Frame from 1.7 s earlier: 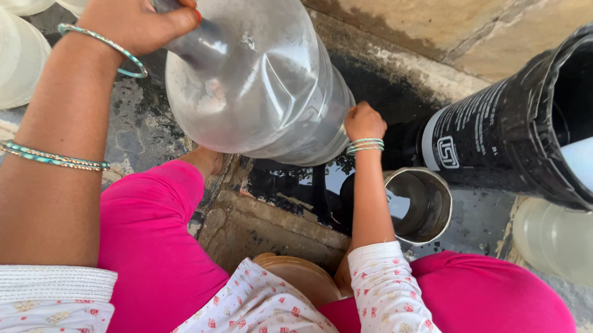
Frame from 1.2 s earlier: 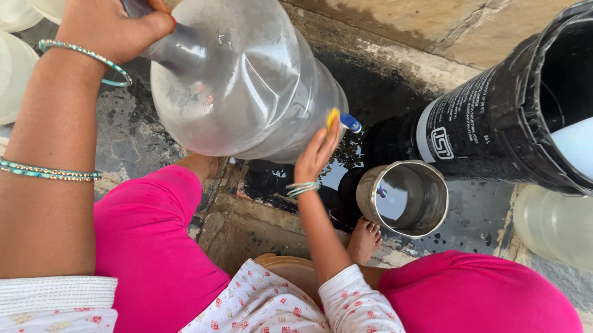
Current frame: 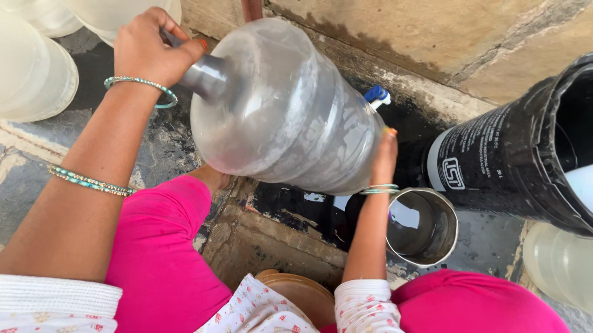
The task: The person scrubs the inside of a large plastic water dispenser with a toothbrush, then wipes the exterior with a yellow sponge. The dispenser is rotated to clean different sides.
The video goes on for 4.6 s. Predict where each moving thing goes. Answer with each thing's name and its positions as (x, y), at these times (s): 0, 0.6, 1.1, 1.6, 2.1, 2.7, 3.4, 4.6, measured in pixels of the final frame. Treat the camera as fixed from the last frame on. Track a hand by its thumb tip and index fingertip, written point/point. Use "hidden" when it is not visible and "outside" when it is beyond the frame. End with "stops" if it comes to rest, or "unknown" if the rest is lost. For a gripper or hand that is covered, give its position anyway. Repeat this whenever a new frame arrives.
clear plastic water dispenser with blue tap: (287, 111) (283, 112) (290, 118) (298, 122) (302, 118) (290, 114) (292, 110) (276, 119)
yellow sponge: (386, 132) (380, 137) (356, 125) (330, 126) (387, 159) (380, 171) (382, 159) (315, 121)
left hand: (197, 46)/(176, 42) (198, 34)/(173, 28) (215, 44)/(187, 35) (221, 43)/(183, 28) (219, 44)/(182, 31) (201, 42)/(169, 33) (222, 61)/(210, 43) (232, 50)/(202, 36)
right hand: (389, 127)/(379, 121) (385, 136)/(381, 130) (345, 137)/(363, 124) (321, 148)/(344, 129) (373, 163)/(388, 154) (360, 171)/(381, 166) (372, 161)/(388, 158) (317, 172)/(334, 123)

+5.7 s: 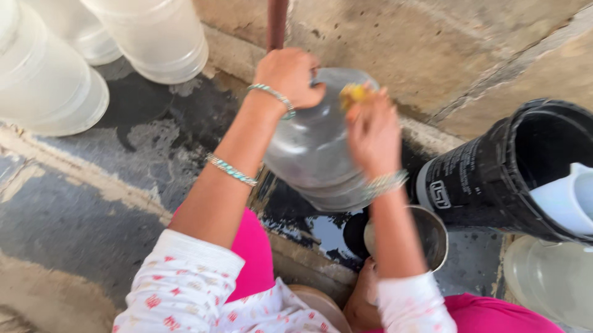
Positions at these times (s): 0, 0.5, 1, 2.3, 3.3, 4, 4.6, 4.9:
clear plastic water dispenser with blue tap: (322, 141) (340, 125) (335, 126) (321, 138) (304, 157) stops
yellow sponge: (355, 94) (318, 137) (289, 145) (399, 177) (422, 208) (420, 191) (370, 169) (373, 161)
left hand: (318, 86)/(308, 77) (322, 85)/(310, 88) (315, 73)/(299, 73) (245, 88)/(236, 94) (360, 156)/(346, 128) (356, 157)/(347, 131) stops
right hand: (350, 109)/(364, 88) (264, 171)/(303, 131) (248, 183)/(264, 143) (399, 172)/(391, 185) (421, 206)/(423, 206) (424, 193)/(422, 190) (372, 165)/(375, 163) (371, 167)/(373, 165)

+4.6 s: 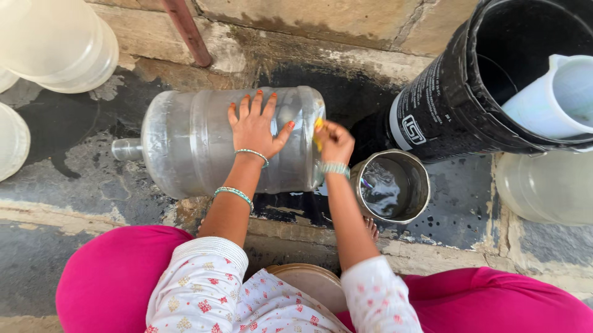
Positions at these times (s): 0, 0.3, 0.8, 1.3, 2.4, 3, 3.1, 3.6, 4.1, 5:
clear plastic water dispenser with blue tap: (230, 142) (230, 143) (230, 143) (229, 140) (232, 143) (233, 142) (233, 141) (230, 142) (226, 135) (227, 130)
yellow sponge: (319, 132) (319, 122) (326, 166) (315, 129) (398, 174) (393, 173) (388, 172) (356, 107) (292, 157) (323, 140)
left hand: (290, 123)/(272, 96) (290, 124)/(273, 97) (289, 123)/(272, 96) (289, 120)/(270, 92) (290, 128)/(271, 100) (289, 128)/(271, 99) (290, 128)/(272, 99) (288, 126)/(270, 98) (271, 115)/(267, 91) (276, 114)/(270, 95)
right hand: (319, 128)/(322, 123) (319, 129)/(321, 126) (329, 167)/(328, 160) (321, 126)/(322, 120) (398, 177)/(409, 172) (384, 174)/(394, 175) (384, 173)/(391, 171) (364, 106)/(361, 102) (277, 177)/(282, 152) (329, 150)/(320, 139)

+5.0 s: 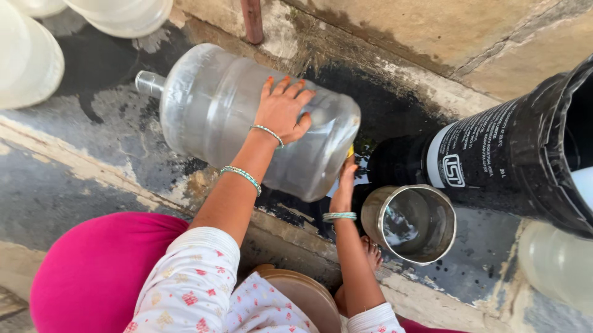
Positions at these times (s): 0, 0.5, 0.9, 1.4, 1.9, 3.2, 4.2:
clear plastic water dispenser with blue tap: (255, 120) (244, 111) (244, 107) (246, 108) (246, 111) (244, 112) (242, 115)
yellow sponge: (350, 152) (329, 143) hidden hidden hidden (338, 110) (301, 187)
left hand: (311, 117)/(310, 93) (326, 127)/(308, 87) (326, 127)/(308, 86) (327, 126)/(309, 86) (326, 129)/(310, 89) (318, 116)/(311, 90) (321, 118)/(312, 97)
right hand: (355, 165)/(347, 149) (345, 169)/(338, 141) (343, 149)/(319, 138) (348, 160)/(323, 144) (344, 162)/(318, 151) (339, 127)/(334, 107) (289, 203)/(299, 180)

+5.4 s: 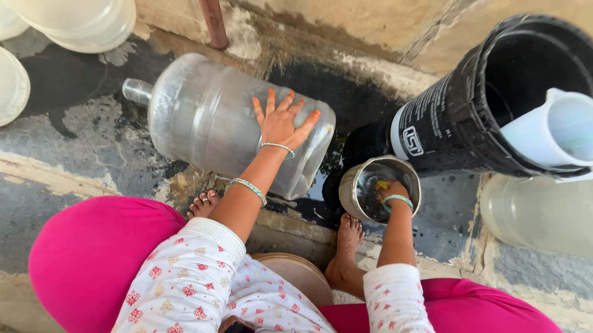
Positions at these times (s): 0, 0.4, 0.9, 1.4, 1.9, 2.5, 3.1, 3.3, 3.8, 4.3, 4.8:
clear plastic water dispenser with blue tap: (237, 125) (243, 143) (251, 137) (284, 127) (282, 130) (286, 128) (282, 116) (286, 121) (284, 123) (288, 127) (288, 120)
yellow sponge: (382, 187) (379, 125) (285, 122) (248, 103) (354, 117) (365, 143) (364, 130) (374, 99) (348, 73) (254, 97) (238, 108)
left hand: (317, 117)/(302, 105) (210, 94)/(187, 75) (207, 93)/(173, 85) (212, 104)/(200, 97) (210, 101)/(200, 97) (216, 103)/(199, 97) (211, 113)/(198, 120) (225, 97)/(197, 116) (220, 101)/(190, 96) (204, 97)/(196, 92) (207, 93)/(198, 89)
right hand: (376, 187)/(380, 187) (377, 126)/(378, 123) (261, 149)/(283, 118) (243, 127)/(245, 102) (324, 126)/(347, 107) (340, 153)/(367, 137) (358, 124)/(367, 125) (363, 95)/(376, 107) (334, 75)/(356, 74) (252, 115)/(262, 94) (229, 135)/(234, 114)

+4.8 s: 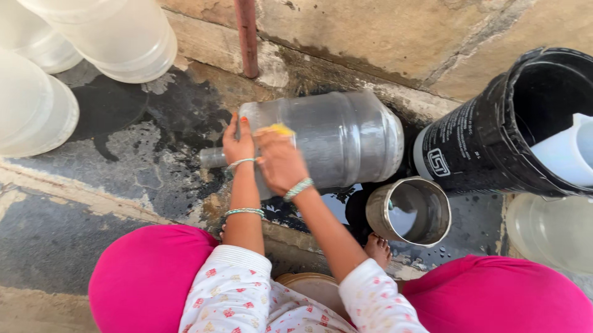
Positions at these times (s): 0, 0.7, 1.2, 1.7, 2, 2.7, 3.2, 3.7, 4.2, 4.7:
yellow sponge: (275, 132) (276, 154) (404, 143) (397, 144) (310, 124) (355, 112) (383, 133) (270, 150) (405, 154) hidden
left hand: (243, 117)/(234, 113) (245, 117)/(235, 113) (240, 125)/(229, 119) (248, 125)/(224, 129) (252, 116)/(224, 120) (251, 113)/(226, 118) (253, 109)/(228, 116) (254, 112)/(231, 116) (249, 120)/(229, 119) (258, 133)/(238, 120)
right hand: (267, 157)/(271, 138) (269, 179)/(275, 155) (388, 143)/(397, 137) (378, 138)/(395, 143) (282, 151)/(302, 129) (329, 128)/(350, 109) (357, 143)/(379, 127) (261, 182)/(266, 154) (392, 147)/(400, 149) (385, 130)/(404, 144)

